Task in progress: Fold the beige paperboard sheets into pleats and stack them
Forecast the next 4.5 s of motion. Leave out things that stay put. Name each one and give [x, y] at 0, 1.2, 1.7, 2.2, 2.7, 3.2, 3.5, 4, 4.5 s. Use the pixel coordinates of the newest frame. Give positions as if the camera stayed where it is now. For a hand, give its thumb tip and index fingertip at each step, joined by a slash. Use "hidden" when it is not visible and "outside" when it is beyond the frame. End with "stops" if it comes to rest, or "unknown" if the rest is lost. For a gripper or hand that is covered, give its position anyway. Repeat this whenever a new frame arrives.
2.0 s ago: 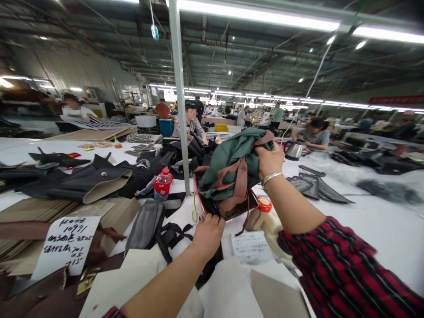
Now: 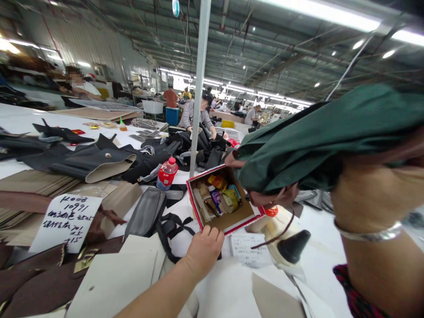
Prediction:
green cloth with pinkish-brown straps: [321, 141] [225, 186] [193, 177] [208, 177] stops
red decorated box: [224, 200] [231, 197] [198, 201] [201, 203] stops
left hand: [217, 242]/[220, 237] [222, 241]/[223, 238] [217, 201]/[218, 199] unknown

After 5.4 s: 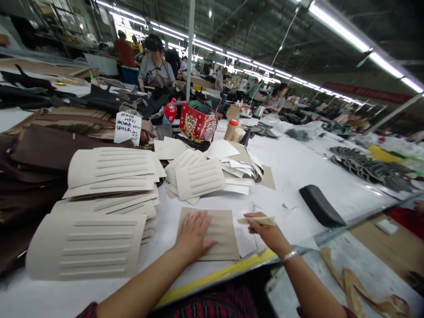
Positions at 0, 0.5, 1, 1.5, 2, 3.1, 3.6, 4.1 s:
flat cream creasing tool: [257, 221] [205, 199] [236, 207] [244, 212] [279, 234] [252, 238] [242, 243] [236, 240]
beige paperboard sheet: [207, 234] [209, 235] [209, 234] [209, 233] [221, 235] [217, 232] [215, 230] [215, 227]
left hand: [210, 244]/[208, 222] [212, 257]/[215, 234] [199, 246]/[197, 217] [199, 245]/[195, 217] [242, 261]/[246, 233] [217, 271]/[223, 244] [216, 268]/[217, 235] [212, 260]/[209, 228]
right hand: [248, 220]/[243, 216] [204, 206]/[202, 206] [226, 212]/[223, 212] [237, 215]/[234, 217] [270, 230]/[265, 229] [242, 233]/[238, 238] [232, 242]/[229, 249] [225, 236]/[222, 232]

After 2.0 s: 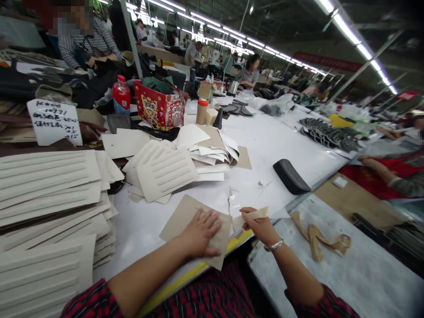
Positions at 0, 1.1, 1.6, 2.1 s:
flat cream creasing tool: [252, 216] [226, 228] [216, 235] [211, 233]
beige paperboard sheet: [197, 230] [191, 228] [189, 227] [189, 224]
left hand: [219, 251]/[222, 221] [193, 268]/[199, 239] [192, 266]/[191, 231] [188, 259]/[184, 226]
right hand: [244, 214]/[241, 213] [216, 225]/[213, 230] [206, 237]/[204, 244] [199, 231]/[197, 227]

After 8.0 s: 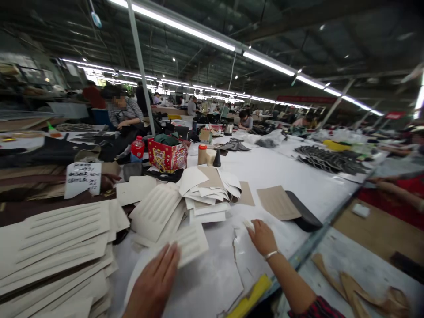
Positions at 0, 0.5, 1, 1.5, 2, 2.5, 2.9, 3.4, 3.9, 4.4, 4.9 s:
cream ribbed panel: [174, 254] [197, 256] [185, 285] [167, 279] [167, 279] [167, 279] [167, 279] [167, 279] hidden hidden hidden
beige paperboard sheet: [246, 193] [247, 191] [245, 187] [213, 268] [218, 271] [192, 291] [193, 288] [199, 264] [180, 281] [186, 272] [188, 271]
translucent white backing paper: hidden hidden [248, 186] [216, 259] [210, 268] [271, 223] [278, 243] stops
right hand: [250, 227]/[252, 221] [249, 195]/[252, 193] [240, 203]/[241, 205] [200, 295]/[199, 300] [203, 292]/[197, 292] [295, 217]/[294, 215] [227, 297]/[225, 259] [216, 255]/[211, 241] [208, 292]/[204, 283] [219, 279]/[223, 282] [220, 278]/[224, 279]

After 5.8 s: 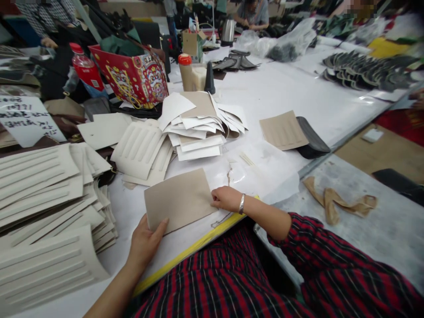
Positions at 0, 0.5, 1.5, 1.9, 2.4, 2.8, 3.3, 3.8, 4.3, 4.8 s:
left hand: [166, 219]/[160, 213] [157, 226]/[160, 225] [197, 226]/[206, 216] [208, 221]/[215, 212] [210, 218]/[216, 211] [210, 205]/[209, 207] [210, 205]/[210, 205] [174, 242]/[184, 226] [158, 247]/[164, 232] [178, 229]/[177, 222]
right hand: [213, 204]/[216, 203] [212, 204]/[217, 205] [213, 204]/[215, 203] [211, 202]/[216, 202] [208, 189]/[210, 188] [203, 178]/[205, 177] [199, 174]/[203, 173] [210, 220]/[197, 215] [201, 224]/[190, 220] [195, 221]/[192, 216]

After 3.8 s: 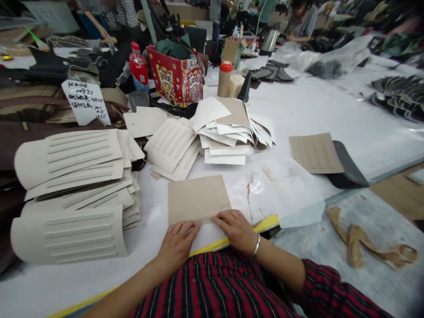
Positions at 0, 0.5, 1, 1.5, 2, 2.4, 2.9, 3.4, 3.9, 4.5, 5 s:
beige paperboard sheet: [199, 201] [195, 202] [195, 203] [197, 204] [197, 205] [199, 210] [198, 209] [194, 214] [194, 215] [195, 215] [200, 213]
left hand: [188, 239]/[199, 226] [174, 240]/[180, 227] [195, 228]/[193, 221] [191, 213]/[184, 210] [189, 202]/[188, 195] [189, 205]/[188, 199] [190, 202]/[191, 189] [193, 192]/[192, 187] [189, 188]/[189, 188] [184, 203]/[188, 192] [193, 208]/[190, 190]
right hand: [226, 228]/[214, 219] [216, 228]/[207, 222] [211, 224]/[209, 218] [209, 211]/[210, 207] [208, 199]/[207, 194] [210, 201]/[209, 197] [209, 198]/[208, 190] [198, 199]/[194, 196] [198, 198]/[192, 192] [202, 197]/[196, 190] [201, 203]/[196, 190]

